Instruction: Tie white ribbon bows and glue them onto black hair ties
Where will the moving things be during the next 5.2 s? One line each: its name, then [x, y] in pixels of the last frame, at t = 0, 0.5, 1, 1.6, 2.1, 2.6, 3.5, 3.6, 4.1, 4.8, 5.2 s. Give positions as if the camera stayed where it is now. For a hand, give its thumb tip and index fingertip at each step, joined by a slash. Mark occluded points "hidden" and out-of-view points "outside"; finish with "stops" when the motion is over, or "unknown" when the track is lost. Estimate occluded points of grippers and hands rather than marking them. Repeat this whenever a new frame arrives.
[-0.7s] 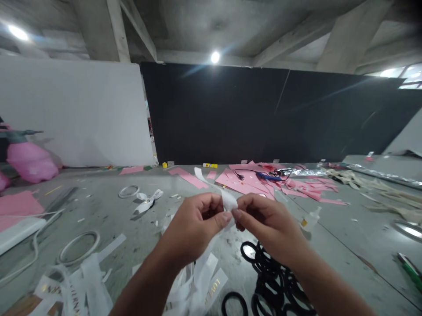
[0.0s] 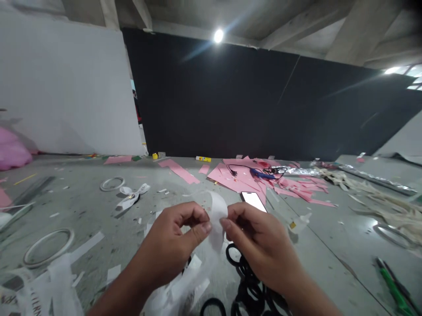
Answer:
white ribbon with gold lettering: [217, 215] [224, 207] [168, 228] [182, 232] [170, 245] [190, 225] [243, 198] [217, 210] [155, 215] [161, 222] [157, 214]
black hair tie: hidden hidden hidden hidden [244, 239] [229, 231] [248, 244] [234, 271] [218, 236] [194, 205] [190, 205]
left hand: [212, 224]/[207, 233] [229, 230]/[225, 236] [175, 229]/[182, 217] [190, 229]/[194, 184] [187, 218]/[187, 186] [200, 220]/[196, 187] [201, 259]/[207, 222] [199, 229]/[211, 211] [174, 188]/[176, 194] [189, 212]/[188, 217] [187, 204]/[185, 210]
right hand: [223, 220]/[227, 230] [222, 229]/[226, 231] [243, 262]/[240, 255] [230, 234]/[226, 231] [239, 239]/[236, 238] [228, 214]/[225, 219] [234, 195]/[218, 207] [203, 227]/[202, 248] [215, 202]/[204, 195] [203, 213]/[204, 187] [216, 200]/[204, 191]

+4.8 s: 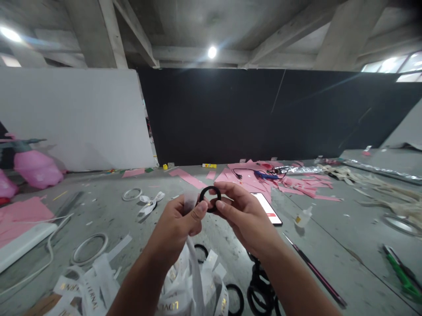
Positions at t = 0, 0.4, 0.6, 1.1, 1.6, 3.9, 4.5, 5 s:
white ribbon with gold lettering: [189, 211] [186, 205] [185, 203] [182, 201] [182, 200] [196, 203] [202, 227] [189, 210]
black hair tie: [210, 198] [207, 198] [206, 194] [202, 193] [200, 192] [213, 199] [225, 205] [220, 231]
left hand: [207, 202]/[206, 208] [206, 196]/[204, 203] [205, 194]/[201, 201] [200, 194]/[199, 199] [200, 195]/[197, 199] [214, 200]/[211, 207] [214, 202]/[215, 205] [182, 183]/[185, 186]
right hand: [217, 203]/[215, 186] [225, 193]/[216, 188] [222, 196]/[217, 187] [220, 197]/[224, 190] [222, 194]/[224, 188] unknown

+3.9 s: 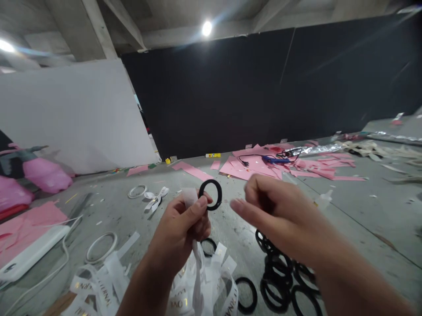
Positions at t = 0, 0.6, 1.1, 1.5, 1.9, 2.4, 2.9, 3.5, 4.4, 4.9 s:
white ribbon with gold lettering: [190, 202] [200, 228] [184, 209] [188, 212] [234, 206] [209, 199] [207, 190] [212, 188] [199, 191] [191, 191]
black hair tie: [210, 195] [226, 200] [225, 225] [221, 238] stops
left hand: [209, 197]/[209, 204] [211, 198]/[215, 201] [174, 180]/[178, 182] [175, 181]/[179, 183] [170, 201]/[200, 228] [207, 194]/[211, 196] [209, 195]/[203, 175] [212, 197]/[209, 182] [208, 204]/[207, 206] [199, 197]/[198, 201]

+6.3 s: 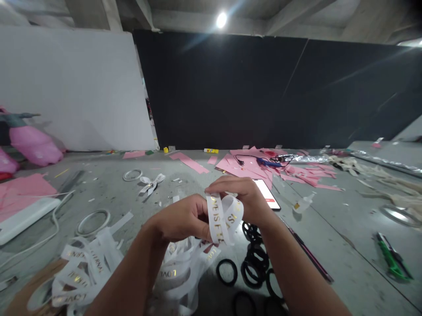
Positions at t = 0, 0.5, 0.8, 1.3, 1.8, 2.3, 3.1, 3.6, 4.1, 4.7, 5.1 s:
white ribbon with gold lettering: [223, 218] [224, 221] [217, 213] [210, 198] [210, 190] [212, 192] [211, 188] [208, 183] [210, 185] [212, 183] [212, 182]
left hand: [225, 247]/[217, 243] [227, 251]/[221, 246] [218, 240]/[212, 235] [212, 216]/[204, 219] [213, 202]/[210, 206] [218, 208]/[206, 211] [218, 200]/[216, 193] [214, 191]/[209, 193] [215, 193]/[213, 194] [207, 185]/[208, 180] [209, 192]/[209, 181]
right hand: [212, 197]/[204, 197] [214, 190]/[202, 194] [209, 206]/[198, 196] [206, 192]/[203, 189] [208, 191]/[208, 198] [218, 181]/[211, 186] [213, 184]/[210, 191] [219, 185]/[221, 190] [218, 189]/[212, 189] [212, 183]/[214, 177] [216, 177]/[216, 187]

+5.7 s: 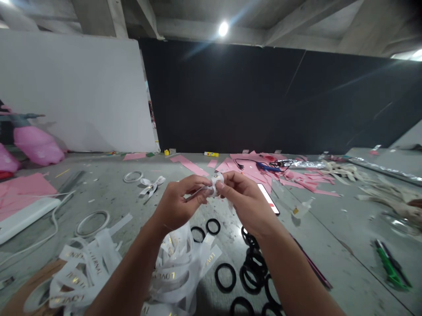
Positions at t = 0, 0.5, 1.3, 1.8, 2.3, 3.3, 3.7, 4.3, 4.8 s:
white ribbon with gold lettering: [216, 184] [212, 185] [209, 183] [209, 178] [214, 175] [213, 180] [206, 175] [196, 177] [211, 186]
left hand: [211, 192]/[210, 188] [205, 182]/[203, 186] [192, 168]/[192, 177] [208, 179]/[202, 169] [220, 188]/[207, 171] [211, 186]/[212, 178] [204, 178]/[207, 182] [201, 176]/[196, 181] [208, 181]/[212, 196]
right hand: [217, 182]/[220, 184] [220, 177]/[217, 182] [223, 175]/[222, 183] [215, 177]/[218, 194] [224, 172]/[230, 188] [211, 185]/[215, 190] [218, 180]/[216, 169] [212, 187]/[221, 195] [219, 178]/[216, 181]

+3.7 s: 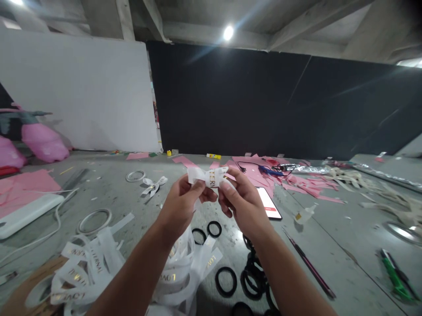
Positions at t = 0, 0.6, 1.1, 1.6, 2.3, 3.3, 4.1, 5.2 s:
white ribbon with gold lettering: [210, 177] [200, 178] [216, 188] [214, 184] [208, 180] [214, 188] stops
left hand: [209, 180]/[211, 184] [206, 178]/[201, 183] [213, 183]/[216, 198] [194, 168]/[200, 173] [212, 182]/[209, 184] [205, 177]/[209, 181] [199, 175]/[198, 183] [222, 186]/[223, 189]
right hand: [223, 182]/[220, 171] [217, 189]/[225, 197] [224, 180]/[220, 184] [231, 181]/[227, 184] [226, 182]/[224, 182] [226, 180]/[222, 185] [236, 182]/[233, 191] [236, 181]/[236, 189]

